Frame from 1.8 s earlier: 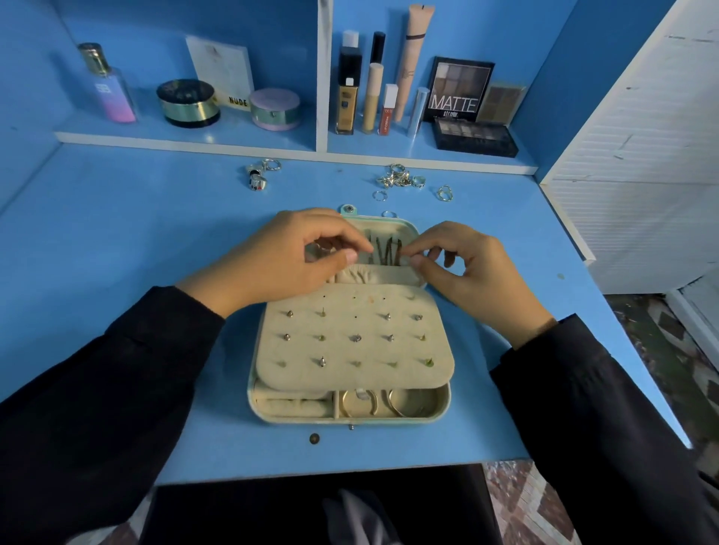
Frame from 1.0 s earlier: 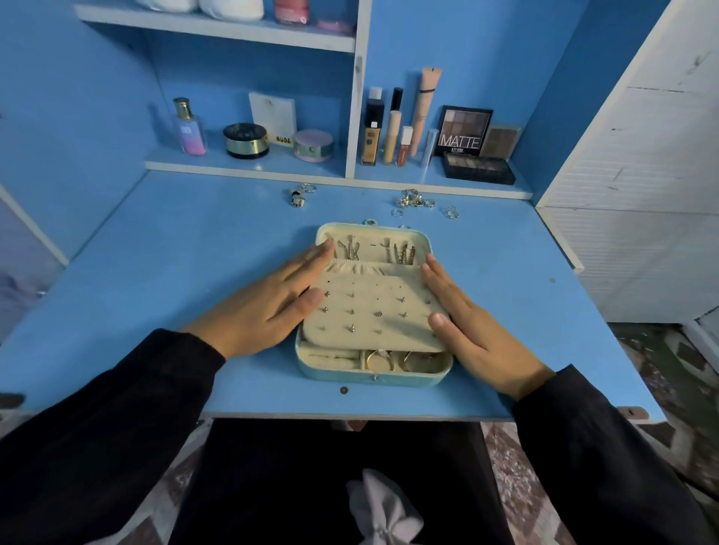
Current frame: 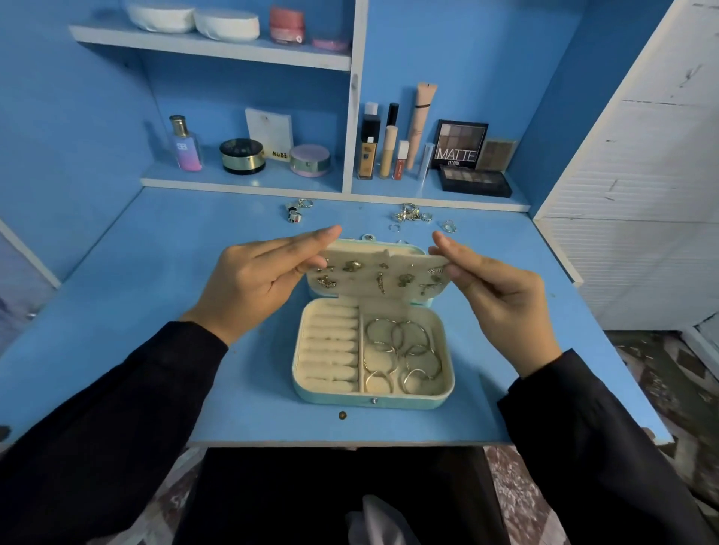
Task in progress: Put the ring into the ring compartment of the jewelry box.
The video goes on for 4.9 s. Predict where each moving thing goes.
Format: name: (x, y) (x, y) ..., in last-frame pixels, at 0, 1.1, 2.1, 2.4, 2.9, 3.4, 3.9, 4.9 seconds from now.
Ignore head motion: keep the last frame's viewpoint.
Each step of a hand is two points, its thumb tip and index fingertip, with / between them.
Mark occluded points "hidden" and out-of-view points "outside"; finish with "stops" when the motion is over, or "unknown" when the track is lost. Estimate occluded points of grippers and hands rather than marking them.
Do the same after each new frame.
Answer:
wide silver ring with colored pattern: (294, 218) (294, 218) (295, 214) (295, 216) (297, 221) (309, 230) (324, 263) (329, 313)
thin gold ring: (448, 227) (448, 227) (450, 225) (450, 225) (444, 220) (421, 232) (403, 262) (383, 270)
left hand: (312, 248)/(324, 224) (329, 238)/(344, 227) (299, 218)/(302, 204) (296, 221)/(297, 210) (294, 223)/(294, 218) (313, 237)/(316, 228) (325, 268)/(334, 265) (332, 319)/(337, 307)
right hand: (448, 272)/(443, 237) (417, 253)/(409, 241) (446, 228)/(447, 216) (445, 227)/(449, 219) (443, 218)/(441, 217) (427, 231)/(422, 223) (412, 260)/(403, 252) (392, 281)/(384, 268)

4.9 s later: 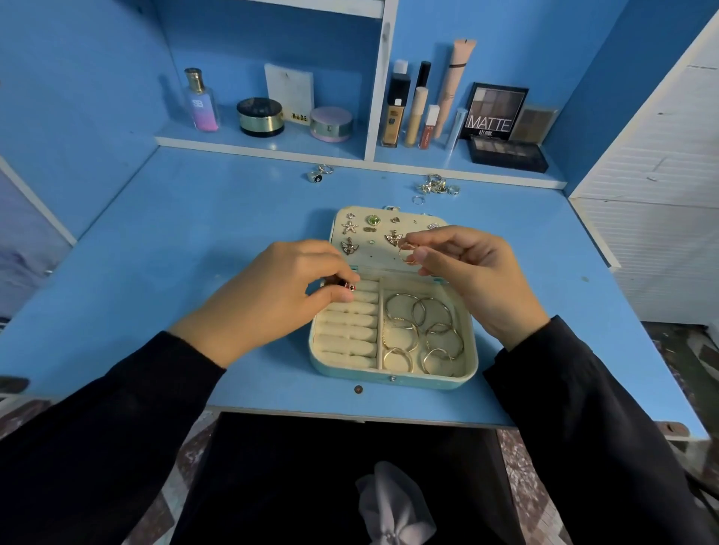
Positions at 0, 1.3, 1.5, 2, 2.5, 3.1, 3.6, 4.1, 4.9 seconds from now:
thin gold ring: (407, 244) (398, 253) (385, 261) (359, 287) stops
silver ring with round black face: (317, 178) (317, 178) (317, 178) (317, 178) (317, 178) (317, 178) (317, 178) (318, 175) (331, 190)
left hand: (351, 292)/(357, 279) (343, 287)/(353, 284) (345, 251)/(357, 242) (345, 235)/(357, 212) (346, 235)/(358, 213) (347, 234)/(359, 211) (318, 186)/(321, 169) (321, 180)/(323, 172) (330, 182)/(334, 177)
right hand: (418, 254)/(410, 240) (408, 262)/(401, 247) (394, 264)/(388, 251) (372, 290)/(354, 283) (370, 287)/(359, 283) (369, 286)/(361, 277) (465, 218)/(468, 197) (455, 194)/(453, 184) (475, 192)/(464, 186)

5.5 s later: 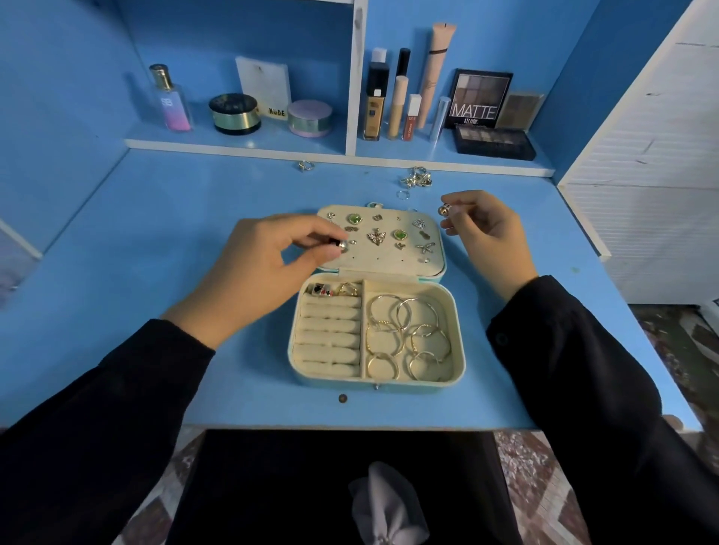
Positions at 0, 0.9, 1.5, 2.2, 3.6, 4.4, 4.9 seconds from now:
silver ring with round black face: (340, 245) (355, 304) (353, 308) (355, 305) hidden hidden hidden
engraved silver band ring: (445, 209) (446, 217) (444, 219) (445, 214) (307, 299) stops
left hand: (336, 250)/(344, 234) (348, 302)/(363, 294) (334, 307)/(352, 301) (342, 304)/(354, 298) (327, 221)/(343, 202) stops
right hand: (458, 210)/(444, 203) (458, 212)/(445, 207) (455, 213)/(443, 208) (452, 212)/(444, 205) (321, 294)/(315, 295) (323, 302)/(315, 300) (328, 296)/(322, 296)

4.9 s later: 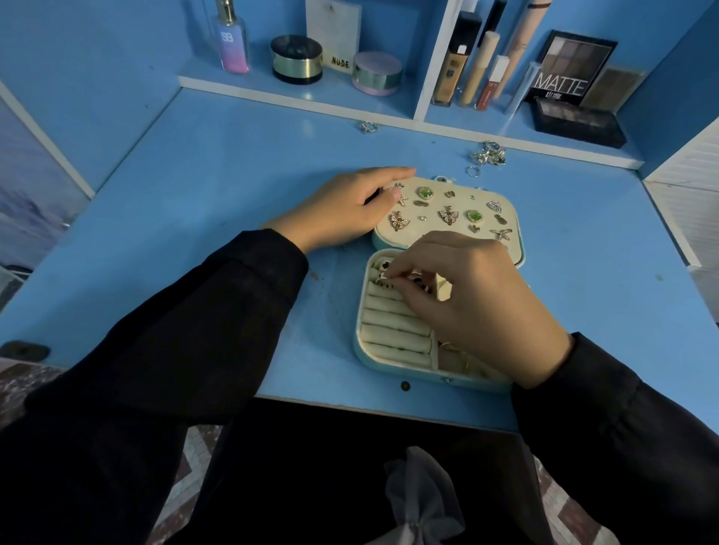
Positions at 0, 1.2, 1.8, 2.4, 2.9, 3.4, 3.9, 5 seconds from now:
silver coiled wire ring: (367, 127) (367, 127) (389, 135) (402, 130) (400, 136) (420, 192) (425, 302) (424, 302)
silver spider ring: (495, 157) (495, 157) (495, 155) (526, 154) (550, 165) (537, 186) (530, 188) (521, 189)
left hand: (397, 192)/(412, 172) (375, 142)/(381, 128) (383, 133)/(390, 129) (399, 132)/(403, 131) (396, 148)/(402, 130) (411, 200)/(420, 185) (417, 304)/(434, 296) (417, 300)/(430, 296)
right hand: (401, 274)/(394, 274) (519, 196)/(520, 172) (498, 163)/(496, 147) (519, 160)/(522, 149) (551, 163)/(552, 156) (524, 198)/(530, 177) (520, 200)/(526, 183) (516, 201)/(523, 181)

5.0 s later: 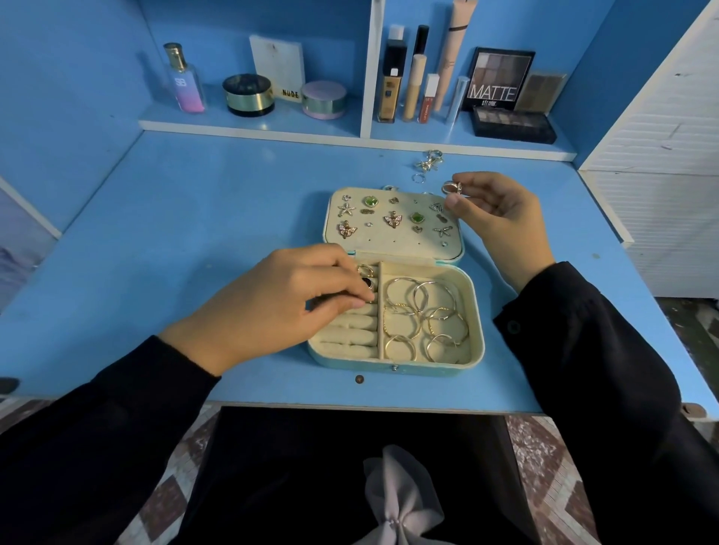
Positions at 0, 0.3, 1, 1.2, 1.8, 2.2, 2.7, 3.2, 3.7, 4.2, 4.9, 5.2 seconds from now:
silver spider ring: (453, 189) (450, 188) (438, 195) (419, 200) (330, 295) stops
ornate silver ring: (424, 166) (424, 166) (424, 166) (424, 166) (424, 166) (424, 166) (424, 166) (424, 166) (424, 166) (426, 165) (422, 151) (398, 145)
silver squiggle ring: (433, 162) (433, 162) (433, 162) (433, 162) (433, 162) (433, 162) (433, 162) (433, 162) (433, 162) (435, 165) (454, 152) (458, 144)
left hand: (360, 298)/(373, 293) (358, 297)/(371, 294) (352, 199)/(363, 187) (344, 193)/(357, 178) (338, 196)/(355, 184) (338, 196)/(355, 185) (340, 196)/(355, 185) (340, 198)/(356, 185) (378, 159)/(389, 157) (424, 167)/(430, 153) (416, 152)/(418, 146) (391, 142)/(401, 136)
right hand: (450, 200)/(454, 182) (450, 203)/(453, 181) (437, 205)/(440, 190) (421, 213)/(421, 195) (328, 300)/(324, 288) (332, 296)/(324, 284) (331, 301)/(325, 292) (350, 275)/(341, 257) (460, 187)/(459, 167) (443, 171)/(437, 155) (453, 161)/(452, 160) (459, 150)/(465, 146)

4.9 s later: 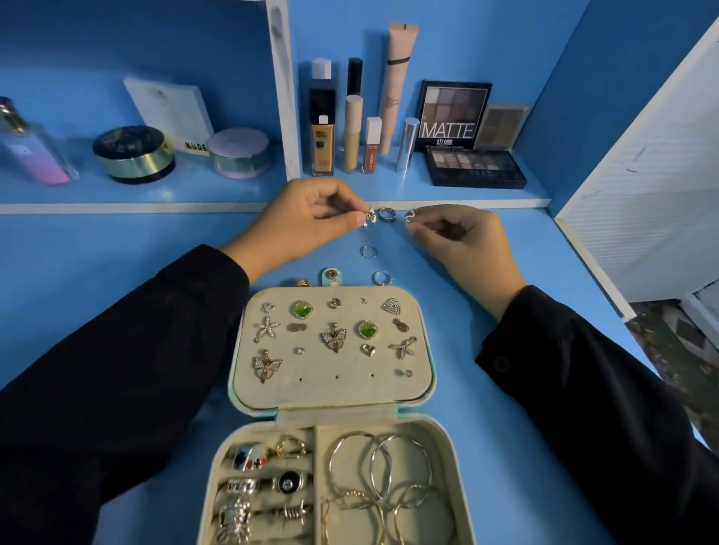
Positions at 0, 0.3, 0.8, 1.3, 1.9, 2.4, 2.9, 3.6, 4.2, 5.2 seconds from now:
ornate silver ring: (370, 217) (335, 218) (259, 290) (243, 453) outside outside outside outside outside hidden
silver squiggle ring: (410, 217) (413, 220) (423, 282) (400, 310) (397, 315) (394, 318) (387, 327) (280, 519) outside outside
left hand: (360, 221)/(363, 213) (325, 218)/(338, 209) (260, 306)/(261, 282) (244, 497)/(249, 449) outside outside/(295, 544) outside/(298, 539) (263, 319)/(279, 280) stops
right hand: (409, 229)/(408, 226) (415, 226)/(422, 221) (431, 283)/(424, 258) (411, 311)/(402, 282) (409, 315)/(399, 284) (406, 315)/(396, 284) (406, 316)/(390, 289) (311, 512)/(283, 453) outside outside

